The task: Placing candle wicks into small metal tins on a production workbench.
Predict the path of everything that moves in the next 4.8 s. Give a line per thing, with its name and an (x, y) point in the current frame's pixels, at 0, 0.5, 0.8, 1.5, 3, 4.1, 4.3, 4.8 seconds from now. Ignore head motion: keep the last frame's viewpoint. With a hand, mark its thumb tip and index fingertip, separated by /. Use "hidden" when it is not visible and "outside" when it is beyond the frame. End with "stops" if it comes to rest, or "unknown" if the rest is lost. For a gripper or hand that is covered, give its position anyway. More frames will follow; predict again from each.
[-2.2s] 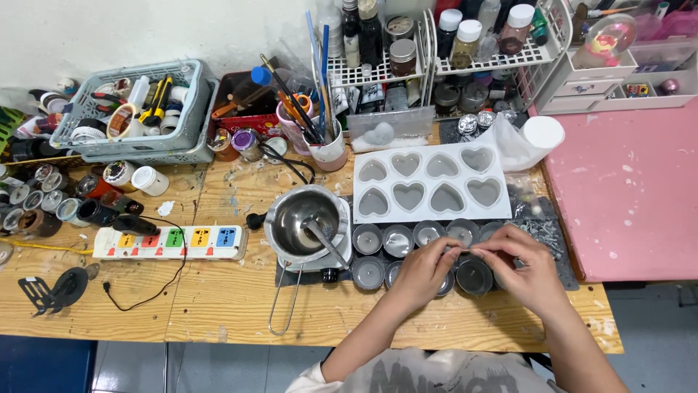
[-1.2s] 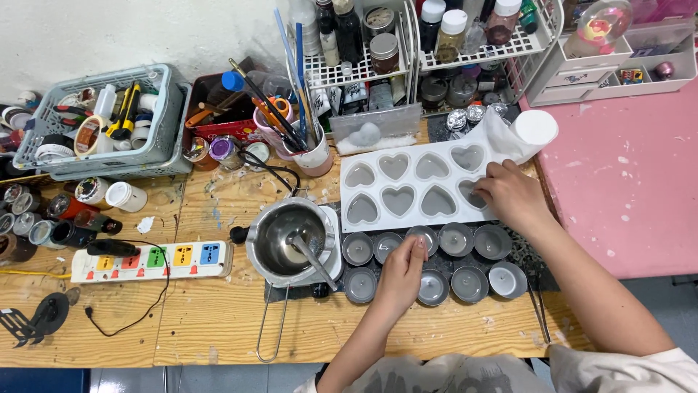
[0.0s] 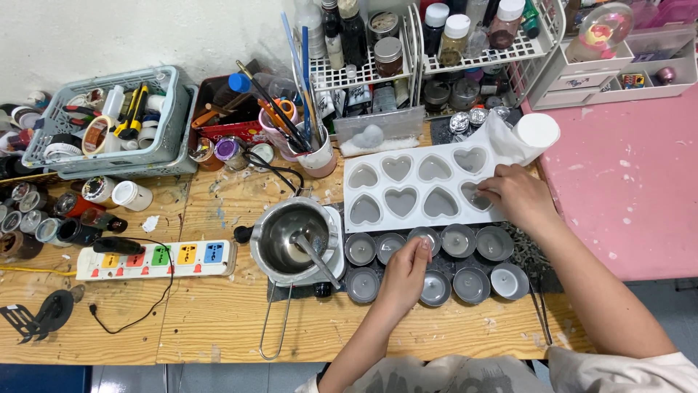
short candle wick with metal base: (477, 193) (478, 194) (478, 194) (477, 195) (479, 195) (476, 193) (482, 190) (540, 222)
right hand: (484, 197)/(482, 187) (484, 198)/(482, 190) (486, 197)/(485, 190) (486, 199)/(471, 189) (491, 200)/(486, 192) (483, 199)/(480, 190) (488, 194)/(490, 187) (547, 226)/(549, 221)

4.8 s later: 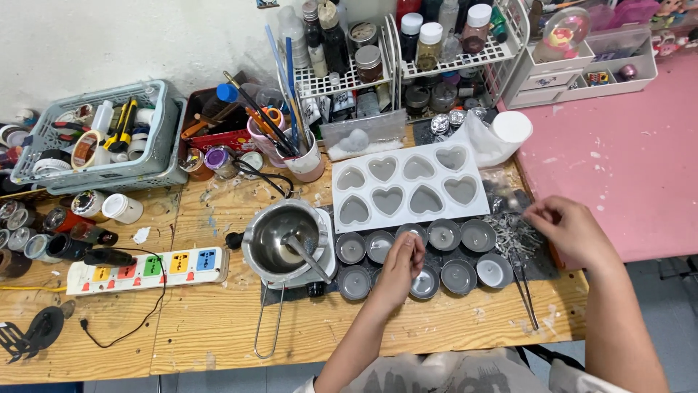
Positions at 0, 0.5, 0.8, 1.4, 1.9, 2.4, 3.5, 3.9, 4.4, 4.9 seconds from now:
short candle wick with metal base: (413, 234) (432, 246) (444, 247) (452, 249) (452, 221) (426, 203) stops
left hand: (411, 239)/(421, 253) (422, 239)/(443, 240) (436, 248)/(438, 236) (445, 256)/(442, 246) (445, 254)/(436, 230) (436, 250)/(419, 226) (435, 246)/(418, 225) (436, 246)/(417, 224) (436, 247)/(422, 225) (469, 262)/(459, 238)
right hand: (528, 218)/(530, 214) (442, 268)/(444, 249) (455, 255)/(452, 246) (464, 255)/(461, 245) (461, 226)/(459, 217) (432, 206)/(432, 199) (430, 206)/(433, 201) (433, 205)/(433, 199) (490, 196)/(492, 186) (542, 237)/(539, 224)

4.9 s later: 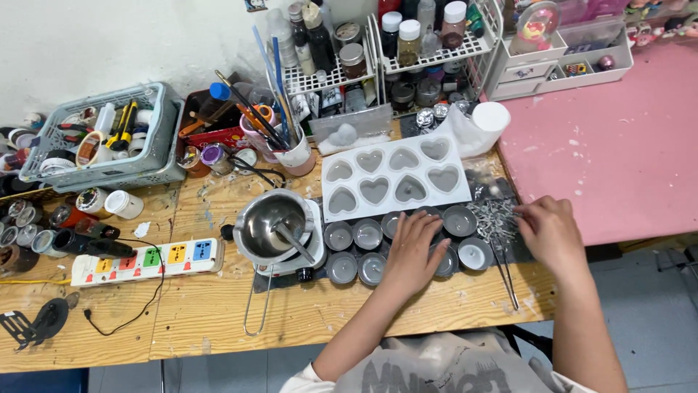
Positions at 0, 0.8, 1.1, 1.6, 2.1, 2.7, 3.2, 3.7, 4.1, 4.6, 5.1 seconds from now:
short candle wick with metal base: hidden hidden hidden hidden (476, 241) (452, 239) (430, 222) (380, 197) stops
left hand: (447, 244)/(439, 222) (488, 233)/(482, 215) (489, 234)/(483, 215) (485, 233)/(479, 216) (472, 243)/(473, 233) (443, 242)/(446, 232) (416, 243)/(407, 219) (396, 234)/(380, 214) stops
right hand: (521, 221)/(519, 209) (519, 222)/(515, 204) (513, 219)/(515, 213) (511, 218)/(514, 213) (477, 252)/(477, 242) (463, 243)/(464, 239) (439, 226)/(436, 219) (384, 198)/(384, 193) (384, 197)/(386, 191) (384, 197)/(385, 192) (390, 193)/(387, 188)

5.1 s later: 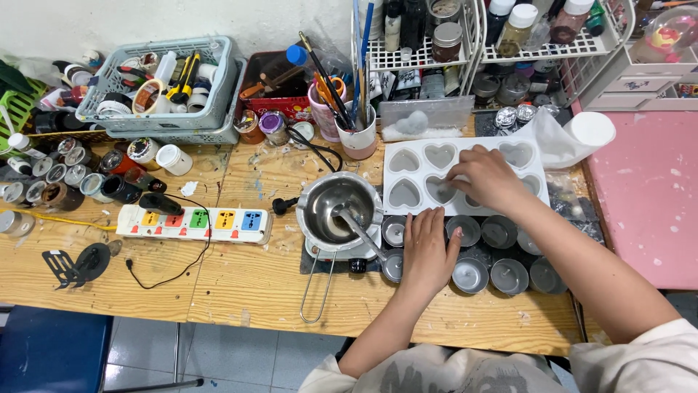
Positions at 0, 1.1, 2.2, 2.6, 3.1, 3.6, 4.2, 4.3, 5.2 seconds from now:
short candle wick with metal base: hidden hidden hidden (584, 250) (597, 249) (592, 257) (521, 259) (511, 257) (402, 188)
small bunch of candle wicks: hidden hidden hidden hidden (573, 234) (529, 221) (467, 250) (458, 249) (447, 251)
left hand: (458, 232)/(439, 208) (518, 256)/(517, 237) (558, 242)/(550, 246) (559, 239)/(557, 242) (596, 250)/(578, 239) (549, 216)/(555, 218) (506, 259)/(472, 257) (496, 257)/(463, 256) (448, 246)/(449, 258)
right hand: (454, 189)/(452, 183) (555, 253)/(559, 242) (575, 261)/(582, 254) (587, 257)/(592, 253) (603, 255)/(607, 250) (603, 266)/(604, 264) (528, 268)/(529, 264) (520, 266)/(519, 261) (410, 192)/(408, 189)

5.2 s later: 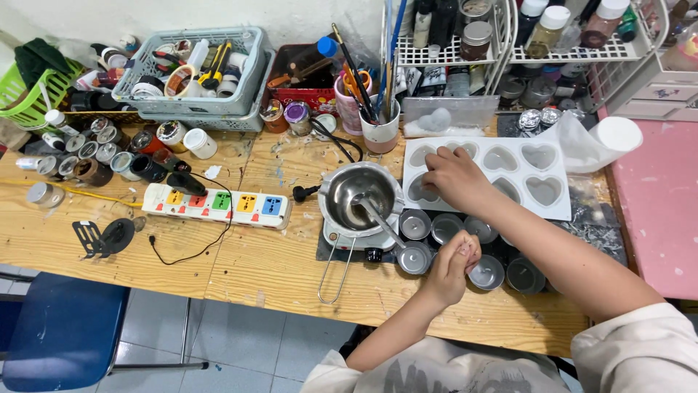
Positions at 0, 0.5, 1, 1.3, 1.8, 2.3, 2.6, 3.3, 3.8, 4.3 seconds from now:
short candle wick with metal base: hidden hidden hidden hidden hidden (499, 263) (504, 269) (532, 280) (539, 277) (544, 270)
small bunch of candle wicks: (467, 250) (467, 248) (466, 248) (467, 248) (477, 244) (484, 266) (487, 269) (519, 279) (521, 277) (501, 249)
left hand: (469, 246)/(469, 258) (469, 243)/(468, 258) (469, 243)/(468, 257) (468, 243)/(469, 257) (489, 250)/(486, 230) (507, 271)/(502, 260) (511, 276)/(510, 271) (532, 290)/(543, 285) (532, 281)/(541, 282) (529, 266)/(499, 257)
right hand: (431, 190)/(429, 187) (427, 191)/(423, 188) (426, 192)/(423, 188) (431, 187)/(428, 183) (489, 234)/(486, 222) (512, 266)/(514, 260) (519, 271)/(519, 265) (549, 283)/(546, 281) (559, 279)/(552, 275) (554, 277)/(556, 274)

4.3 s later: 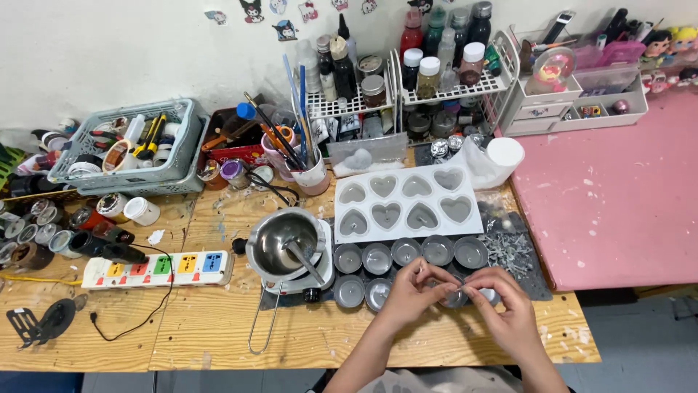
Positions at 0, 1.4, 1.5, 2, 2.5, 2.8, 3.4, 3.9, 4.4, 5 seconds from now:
short candle wick with metal base: (460, 287) (453, 264) (473, 246) (463, 206) stops
small bunch of candle wicks: (423, 273) (410, 269) stops
left hand: (449, 285)/(423, 280) (434, 273)/(410, 270) (429, 268)/(411, 270) (417, 261)/(412, 269) (414, 263)/(411, 272) (413, 262)/(413, 272) (414, 263)/(412, 274) (414, 263)/(414, 273) (414, 263)/(413, 272) (407, 263)/(413, 271)
right hand: (469, 292)/(470, 290) (469, 271)/(467, 266) (484, 252)/(484, 247) (468, 207)/(470, 203) (465, 212)/(467, 207) (462, 213)/(463, 207) (462, 214)/(462, 206) (462, 214)/(463, 207) (461, 214)/(463, 207) (468, 206)/(470, 201)

